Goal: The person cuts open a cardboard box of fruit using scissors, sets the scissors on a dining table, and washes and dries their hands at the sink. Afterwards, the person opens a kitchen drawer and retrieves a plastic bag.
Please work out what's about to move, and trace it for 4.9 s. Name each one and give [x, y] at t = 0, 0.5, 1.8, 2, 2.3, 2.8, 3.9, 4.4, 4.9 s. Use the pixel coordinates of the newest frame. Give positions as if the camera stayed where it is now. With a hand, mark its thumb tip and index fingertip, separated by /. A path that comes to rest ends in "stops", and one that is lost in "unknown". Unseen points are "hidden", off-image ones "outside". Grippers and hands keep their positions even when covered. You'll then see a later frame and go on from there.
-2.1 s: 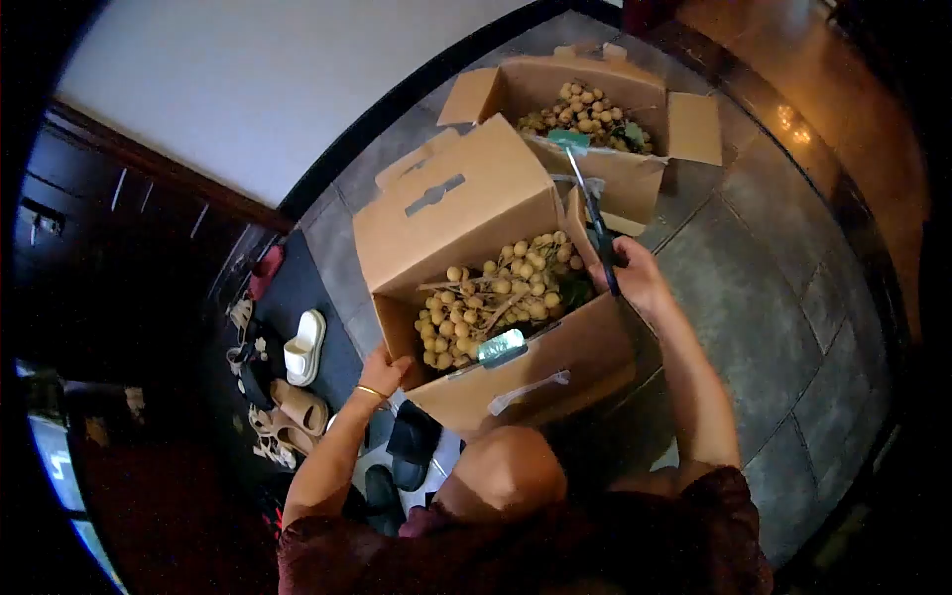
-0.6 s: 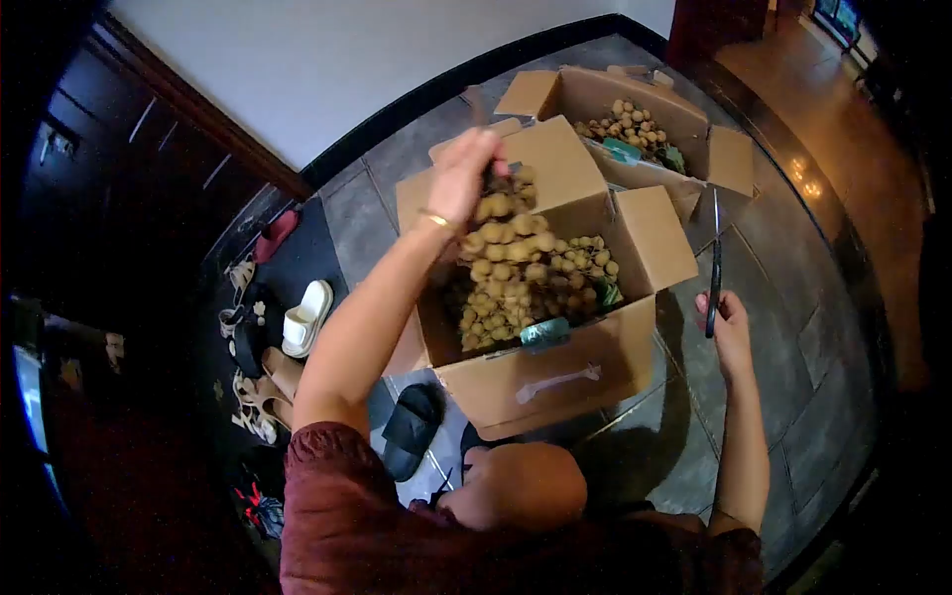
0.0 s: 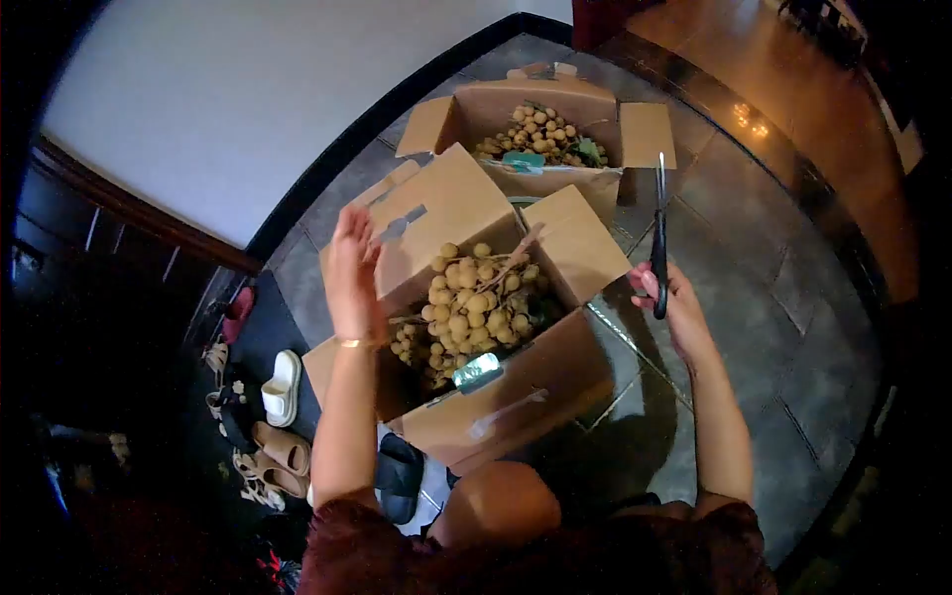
black-handled scissors: [659, 241] [652, 243] [743, 574] hidden hidden hidden hidden hidden hidden
left hand: [347, 233]/[349, 208] [453, 329]/[446, 300] outside unknown
right hand: [646, 274]/[641, 269] [639, 277]/[641, 279] outside unknown

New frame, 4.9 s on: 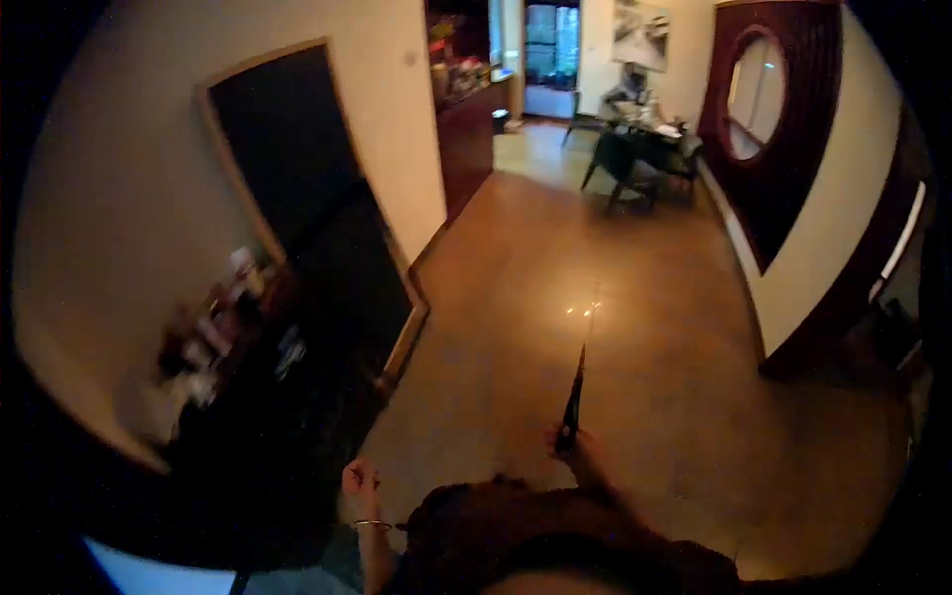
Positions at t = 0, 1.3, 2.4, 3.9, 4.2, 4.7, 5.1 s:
black-handled scissors: [573, 409] [561, 116] [587, 92] hidden hidden hidden hidden
left hand: [368, 464]/[364, 458] [557, 111]/[562, 114] [535, 86]/[532, 88] [507, 76]/[498, 73] [486, 82]/[482, 81] [453, 86]/[450, 88] [420, 88]/[419, 89]
right hand: [567, 425]/[558, 425] [571, 117]/[562, 123] [590, 91]/[588, 93] [563, 106]/[563, 109] [519, 94]/[519, 94] [449, 88]/[450, 89] [454, 96]/[456, 98]

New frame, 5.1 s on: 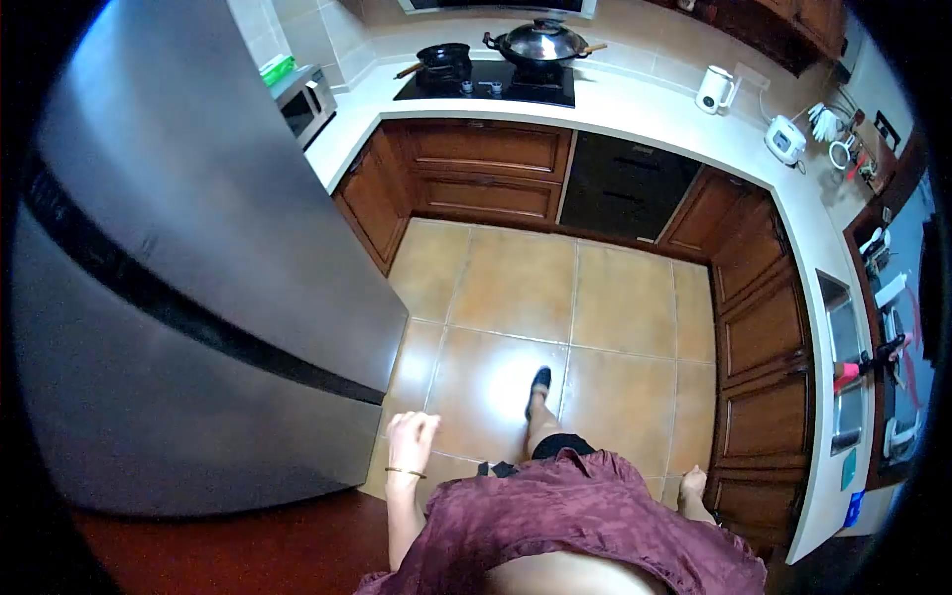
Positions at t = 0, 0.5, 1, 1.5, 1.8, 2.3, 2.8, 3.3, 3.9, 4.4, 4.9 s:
deep wooden drawer: [485, 201] [485, 201] [485, 201] [487, 198] [482, 209] [474, 252] stops
black plastic bag: hidden hidden hidden hidden [466, 201] [466, 201] [466, 201] [466, 201] [466, 201] [455, 231] [472, 220]
white roll of plastic bags: hidden hidden hidden hidden [505, 177] [498, 210] [497, 209] [497, 209] [499, 227] [521, 252] [521, 252]
left hand: [435, 420]/[427, 412] [409, 265]/[379, 258] [432, 188]/[413, 186] [446, 235]/[431, 236] [457, 212]/[451, 215] [462, 223]/[461, 238] [456, 237]/[447, 239] [462, 240]/[449, 242] [465, 232]/[451, 234] [461, 235]/[442, 239] [451, 236]/[439, 242]
right hand: [694, 465]/[690, 474] [580, 260]/[577, 257] [474, 172]/[473, 172] [480, 188]/[480, 183] [477, 199]/[477, 193] [513, 213]/[516, 212] [523, 219]/[526, 214] [502, 219]/[499, 208] [501, 208]/[503, 196] [480, 235]/[479, 228] [496, 211]/[498, 213]

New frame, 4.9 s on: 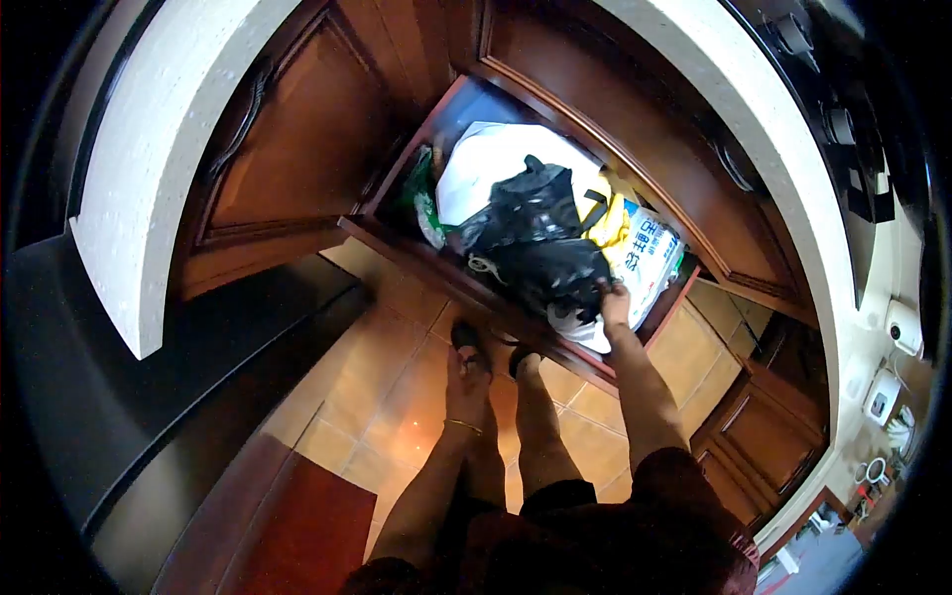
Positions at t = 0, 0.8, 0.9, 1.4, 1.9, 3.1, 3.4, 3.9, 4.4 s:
deep wooden drawer: [513, 260] [513, 260] [513, 260] [513, 260] [513, 260] [585, 333] [724, 457] hidden hidden
shallow wooden drawer: [669, 126] [669, 126] [669, 126] [669, 126] [669, 126] [669, 126] [642, 284] [612, 420] hidden
black plastic bag: [543, 245] [580, 197] [570, 202] [526, 250] [526, 250] hidden hidden hidden hidden
left hand: [484, 370]/[455, 346] [487, 381]/[457, 349] [492, 381]/[462, 348] [518, 371]/[494, 334] [535, 370]/[523, 333] [692, 386]/[723, 350] [716, 453]/[760, 420] [581, 554]/[584, 541] unknown
right hand: [597, 278]/[597, 279] [631, 241]/[634, 223] [625, 249]/[628, 229] [592, 323]/[618, 302] [566, 340]/[575, 322] [597, 388]/[597, 376] [652, 485]/[650, 490] [683, 545]/[692, 540] outside/[717, 587]

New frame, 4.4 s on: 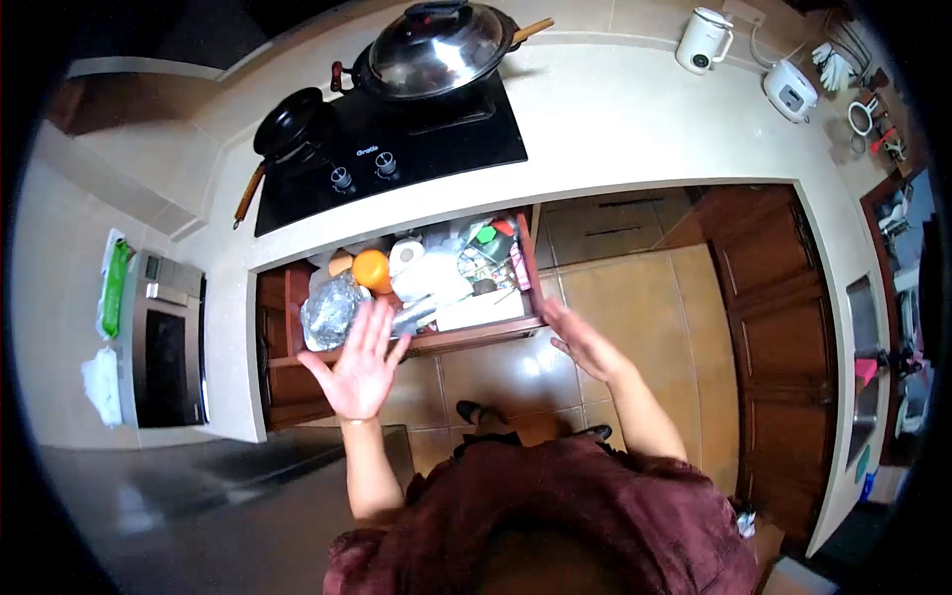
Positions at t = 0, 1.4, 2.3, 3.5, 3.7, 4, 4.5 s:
left hand: [297, 352]/[369, 302] [890, 302]/[891, 311] [883, 367]/[885, 366] [901, 330]/[901, 322] [896, 342]/[889, 342] [893, 310]/[893, 317] [884, 323]/[884, 326]
right hand: [573, 320]/[551, 305] [906, 403]/[905, 401] [916, 362]/[913, 359] [887, 311]/[887, 312] [888, 305]/[892, 293] [873, 299]/[870, 298] [896, 319]/[895, 315]

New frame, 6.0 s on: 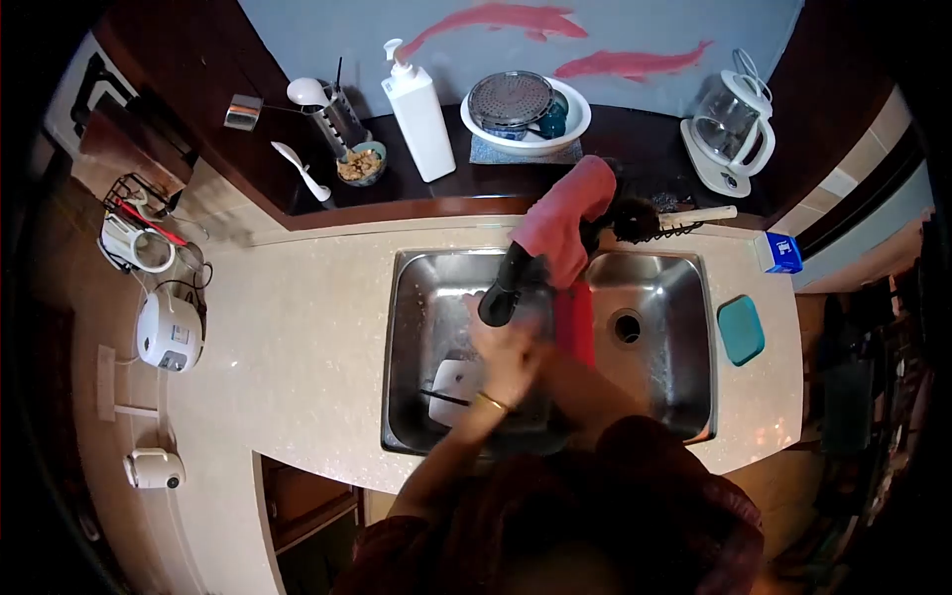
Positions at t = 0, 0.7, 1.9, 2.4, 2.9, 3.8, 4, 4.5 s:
left hand: [535, 341]/[531, 316] [499, 288]/[512, 292] [737, 469]/[752, 448] [773, 557]/[775, 549] unknown
right hand: [487, 297]/[473, 295] [517, 326]/[505, 303] outside outside outside unknown

